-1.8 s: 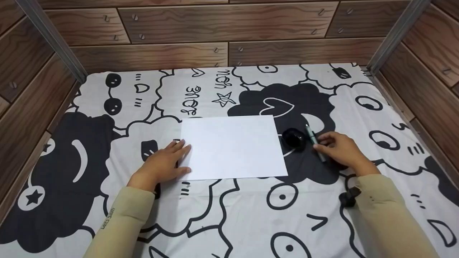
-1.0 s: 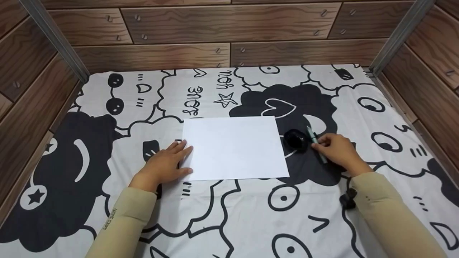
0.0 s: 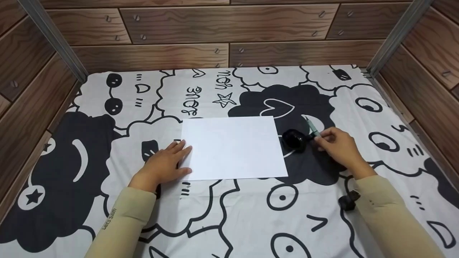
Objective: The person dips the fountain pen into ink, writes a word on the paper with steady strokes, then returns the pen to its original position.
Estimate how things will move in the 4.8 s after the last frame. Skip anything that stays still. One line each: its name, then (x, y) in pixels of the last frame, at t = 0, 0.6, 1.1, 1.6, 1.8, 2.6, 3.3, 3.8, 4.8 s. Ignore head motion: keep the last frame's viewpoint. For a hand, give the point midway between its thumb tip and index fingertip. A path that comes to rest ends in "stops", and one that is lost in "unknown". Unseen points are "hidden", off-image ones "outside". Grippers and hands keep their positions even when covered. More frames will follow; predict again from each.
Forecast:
mint green fountain pen: (316, 133) (316, 133) (316, 133) (318, 135) (321, 135) (326, 137) (321, 137) (317, 137) (311, 139)
right hand: (320, 141) (319, 136) (320, 137) (321, 139) (323, 138) (317, 135) (309, 140) (305, 142) (302, 144)

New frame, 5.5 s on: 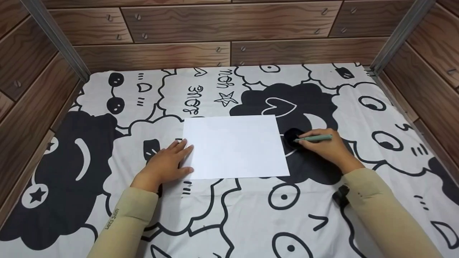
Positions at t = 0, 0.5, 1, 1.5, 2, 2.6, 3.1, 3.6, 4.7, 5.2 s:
mint green fountain pen: (313, 138) (314, 138) (314, 136) (308, 129) (293, 127) (273, 125) (257, 125) (246, 126) (236, 132) (238, 132)
right hand: (304, 143) (305, 144) (304, 139) (298, 132) (284, 129) (265, 129) (251, 129) (240, 131) (233, 139) (234, 140)

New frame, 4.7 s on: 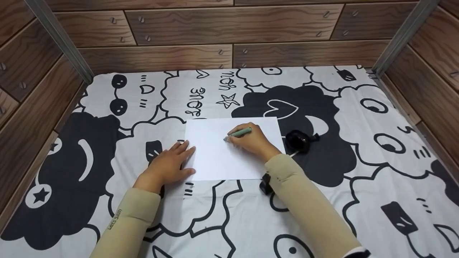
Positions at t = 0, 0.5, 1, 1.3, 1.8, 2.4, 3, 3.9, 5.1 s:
mint green fountain pen: (238, 134) (240, 134) (247, 133) (252, 133) (258, 133) (264, 133) (262, 127) (253, 126) (249, 133)
right hand: (235, 141) (236, 141) (243, 141) (247, 140) (254, 140) (259, 140) (257, 133) (249, 132) (245, 141)

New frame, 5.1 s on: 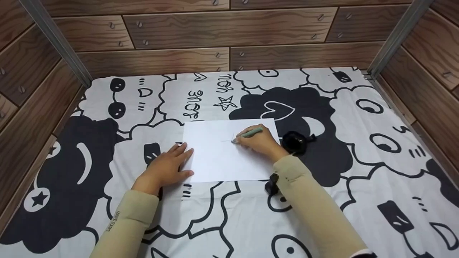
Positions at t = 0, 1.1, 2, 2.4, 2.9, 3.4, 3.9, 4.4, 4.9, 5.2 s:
mint green fountain pen: (247, 135) (236, 145) (235, 141) (243, 134) (246, 135) (247, 135) (250, 137) (255, 142) (259, 146) (261, 147)
right hand: (243, 142) (232, 155) (230, 149) (239, 140) (243, 140) (244, 141) (246, 144) (250, 148) (253, 153) (255, 155)

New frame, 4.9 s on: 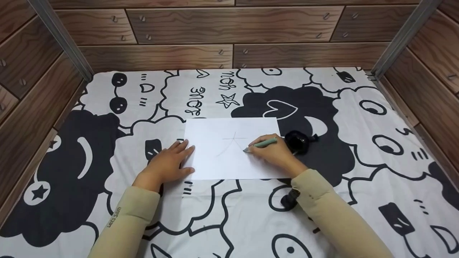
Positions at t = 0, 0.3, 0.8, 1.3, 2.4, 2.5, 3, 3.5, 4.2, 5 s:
mint green fountain pen: (261, 145) (263, 146) (267, 147) (270, 146) (283, 132) (285, 131) (296, 129) (310, 129) (327, 130) (335, 132)
right hand: (255, 151) (257, 153) (261, 155) (264, 153) (274, 132) (276, 130) (287, 128) (299, 126) (316, 127) (324, 129)

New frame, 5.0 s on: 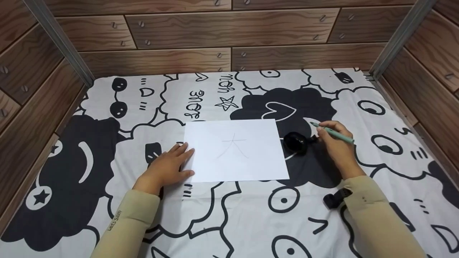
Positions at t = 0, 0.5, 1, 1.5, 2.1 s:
mint green fountain pen: (333, 133) (326, 134) (324, 139) (319, 142) (316, 148)
right hand: (323, 130) (321, 131) (325, 132) (319, 140) (315, 148)

